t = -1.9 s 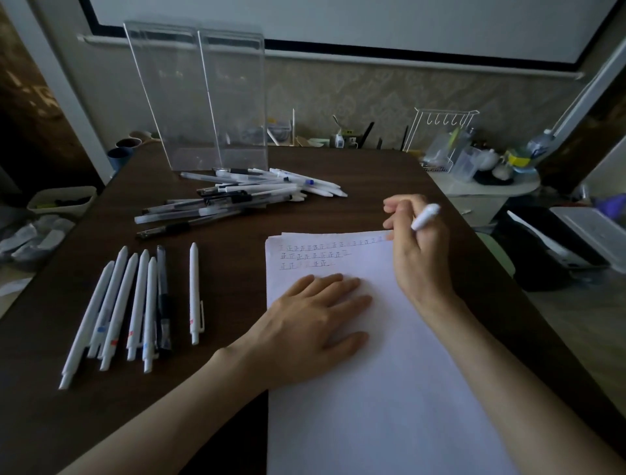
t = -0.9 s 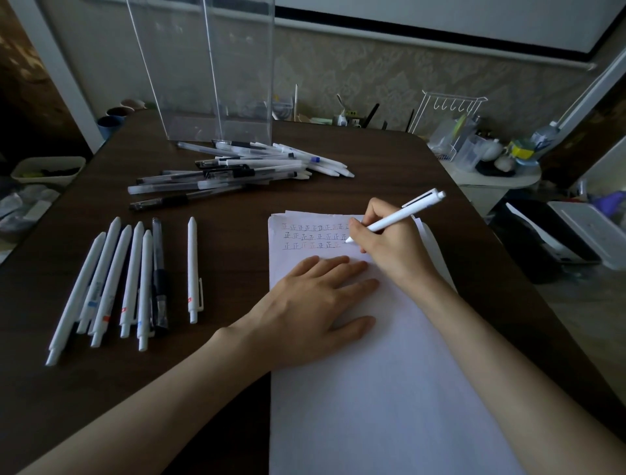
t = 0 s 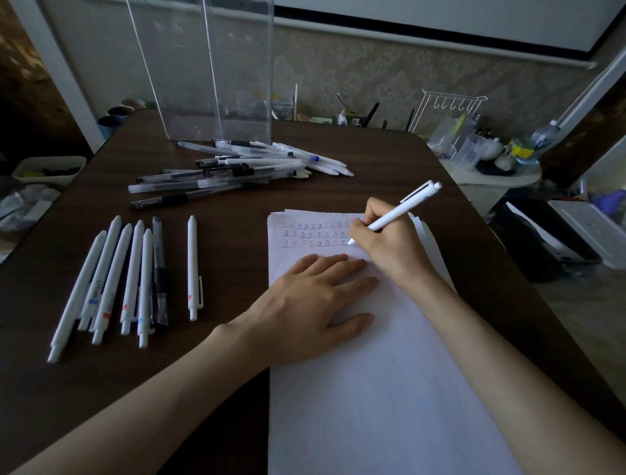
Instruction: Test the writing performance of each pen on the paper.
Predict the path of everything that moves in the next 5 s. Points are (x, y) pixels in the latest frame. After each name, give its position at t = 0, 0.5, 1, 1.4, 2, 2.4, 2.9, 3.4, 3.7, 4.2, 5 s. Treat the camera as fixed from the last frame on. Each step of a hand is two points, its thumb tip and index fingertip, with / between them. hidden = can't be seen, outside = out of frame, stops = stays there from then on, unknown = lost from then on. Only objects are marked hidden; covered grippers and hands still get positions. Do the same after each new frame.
white click pen with blue mark: (395, 213) (342, 238) (325, 237) (190, 231) (196, 236) (199, 244) (202, 255) stops
clear pen with black grip: hidden hidden hidden hidden hidden (282, 209) (356, 236) (421, 223) (413, 222) (405, 221) (405, 221)
black pen cap: hidden hidden hidden hidden hidden (252, 212) (311, 245) (303, 251) (322, 267) stops
left hand: (371, 314)/(376, 274) (364, 297)/(352, 220) (353, 298)/(337, 269) (236, 269)/(209, 235) (236, 269)/(211, 236) (245, 258)/(223, 213) (314, 251)/(308, 247) (334, 262)/(317, 237) (349, 309)/(351, 272) stops
right hand: (353, 222)/(371, 233) (363, 229)/(338, 197) (359, 234)/(324, 190) (322, 227)/(288, 204) (260, 176)/(258, 160) (300, 207)/(298, 202) (353, 239)/(363, 233) (380, 213)/(357, 218) (361, 222)/(376, 229) (357, 227)/(371, 232) (359, 230)/(370, 236)

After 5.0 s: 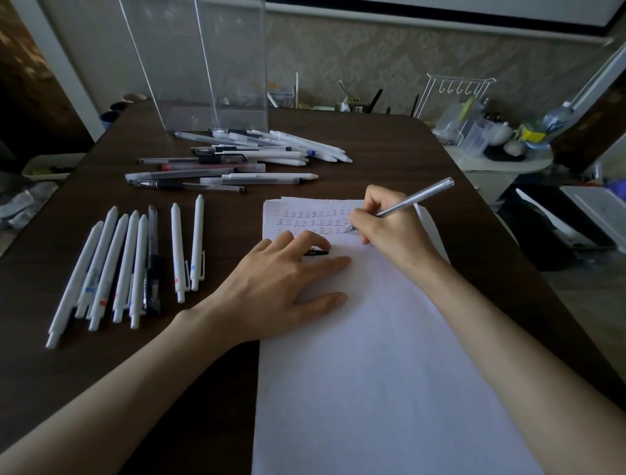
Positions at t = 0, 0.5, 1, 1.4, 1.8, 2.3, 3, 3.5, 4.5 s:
clear pen with black grip: (401, 205) (410, 210) (403, 210) (375, 219) (248, 196) (235, 207) (210, 229) (193, 244) (193, 244)
black-grip pen with printed barrel: (190, 186) (190, 186) (190, 186) (190, 186) (190, 186) (190, 186) (294, 211) (378, 220) (408, 205)
black pen cap: (316, 253) (313, 231) (309, 224) (311, 245) (235, 227) hidden hidden (183, 281) (183, 281)
black pen cap: (148, 184) (148, 184) (148, 184) (148, 184) (148, 184) (148, 184) (256, 224) (332, 240) (328, 259)
left hand: (342, 292)/(347, 258) (314, 244)/(314, 226) (311, 237)/(307, 226) (316, 250)/(314, 245) (244, 219)/(235, 239) (258, 257)/(262, 219) (255, 233)/(242, 199) (335, 244)/(327, 244) (353, 284)/(357, 262)
right hand: (357, 216)/(367, 221) (342, 195)/(358, 207) (359, 187)/(353, 216) (333, 193)/(337, 231) (308, 179)/(308, 195) (239, 181)/(244, 183) (338, 195)/(341, 191) (347, 227)/(342, 232) (364, 209)/(379, 218)

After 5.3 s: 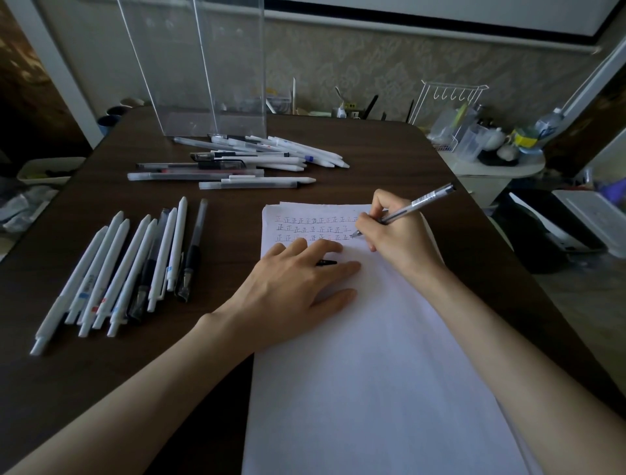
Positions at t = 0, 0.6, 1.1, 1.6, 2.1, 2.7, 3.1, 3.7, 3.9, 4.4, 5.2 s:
black-grip pen with printed barrel: (403, 211) (416, 206) (396, 216) (384, 212) (198, 214) (222, 203) (223, 244) stops
frosted pen with black end: (247, 185) (247, 185) (247, 185) (247, 185) (240, 183) (301, 184) (370, 231) (389, 234) (422, 216) (409, 211) (401, 220)
black pen cap: (327, 262) (315, 241) (313, 249) (325, 243) (180, 253) (203, 269) (216, 278) stops
left hand: (352, 288)/(356, 266) (323, 246)/(316, 233) (330, 252)/(319, 254) (321, 244)/(309, 246) (187, 248)/(183, 259) (250, 258)/(228, 214) (332, 246)/(321, 244) (352, 256)/(348, 259) (350, 258)/(326, 232) (358, 278)/(343, 257) (316, 251)/(319, 237)
right hand: (362, 219)/(374, 226) (355, 200)/(376, 217) (350, 196)/(360, 224) (330, 198)/(354, 231) (271, 180)/(266, 180) (314, 186)/(315, 182) (362, 224)/(373, 226) (352, 236)/(352, 242) (387, 208)/(368, 220) (361, 211)/(374, 228) (358, 218)/(376, 233)

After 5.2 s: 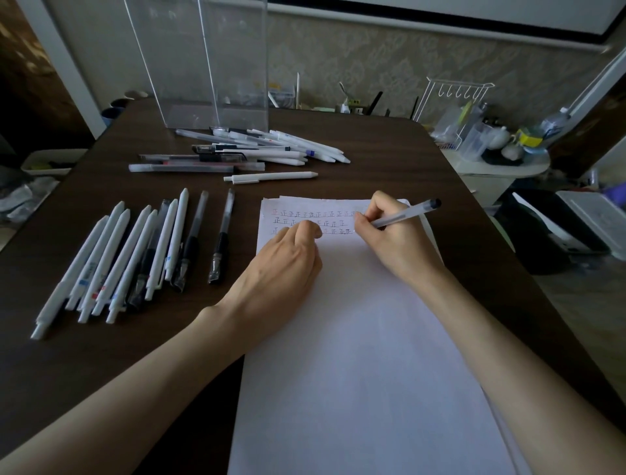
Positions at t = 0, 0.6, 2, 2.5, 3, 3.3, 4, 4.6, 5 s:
white click pen: (271, 177) (271, 177) (271, 177) (271, 177) (262, 178) (292, 162) (430, 190) (404, 199) (401, 199)
left hand: (314, 244)/(317, 230) (339, 247)/(325, 249) outside (347, 256)/(340, 235) (309, 262)/(307, 252) (309, 262)/(309, 251) (369, 301)/(375, 258) (370, 302)/(375, 252) (371, 302)/(372, 256)
right hand: (357, 213)/(374, 228) (326, 233)/(340, 236) outside (377, 207)/(371, 217) (268, 178)/(266, 164) (294, 171)/(291, 161) (413, 157)/(394, 163) (361, 208)/(370, 216) (361, 210)/(373, 218)

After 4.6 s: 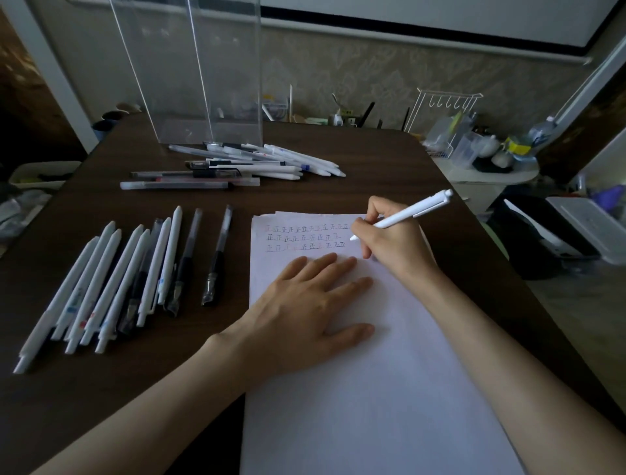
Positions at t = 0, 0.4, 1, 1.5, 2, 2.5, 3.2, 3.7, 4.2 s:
white click pen: (402, 214) (399, 215) (400, 215) (372, 241) (296, 231) (223, 245) stops
frosted pen with black end: (175, 185) (175, 185) (175, 185) (175, 185) (175, 185) (175, 185) (296, 217) (392, 228) (410, 211)
left hand: (371, 323)/(375, 268) (373, 323)/(372, 273) (372, 323)/(374, 269) (365, 304)/(347, 241) (326, 281)/(314, 232) (268, 269)/(246, 229) (258, 238)/(245, 213) (356, 257)/(344, 262) (368, 290)/(357, 263)
right hand: (359, 224)/(368, 232) (359, 225)/(372, 233) (356, 226)/(369, 236) (342, 226)/(338, 211) (345, 222)/(330, 189) (242, 181)/(227, 178) (322, 223)/(321, 220) (344, 239)/(346, 250) (360, 219)/(371, 226)

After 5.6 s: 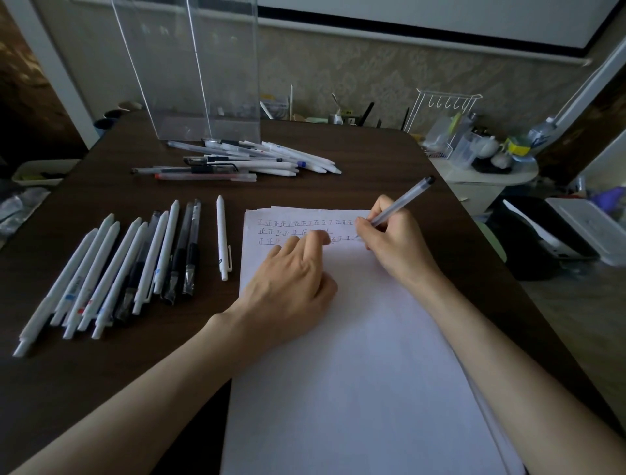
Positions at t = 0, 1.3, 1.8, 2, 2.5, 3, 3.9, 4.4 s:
frosted pen with black end: (397, 206) (355, 206) (152, 218) (144, 205) (182, 224) stops
frosted pen with red end: (205, 176) (205, 176) (205, 176) (207, 180) (389, 177) (398, 224) (438, 213) (392, 207)
left hand: (329, 271)/(327, 246) (318, 244)/(320, 238) (190, 250)/(169, 228) (205, 246)/(180, 202) (234, 254)/(219, 232) (338, 256)/(338, 246) (367, 277)/(352, 260) (359, 279)/(349, 254)
right hand: (356, 217)/(369, 227) (315, 211)/(317, 230) (249, 171)/(244, 172) (239, 175)/(242, 170) (337, 206)/(338, 206) (368, 218)/(371, 232) (382, 204)/(383, 219) (356, 217)/(372, 225)

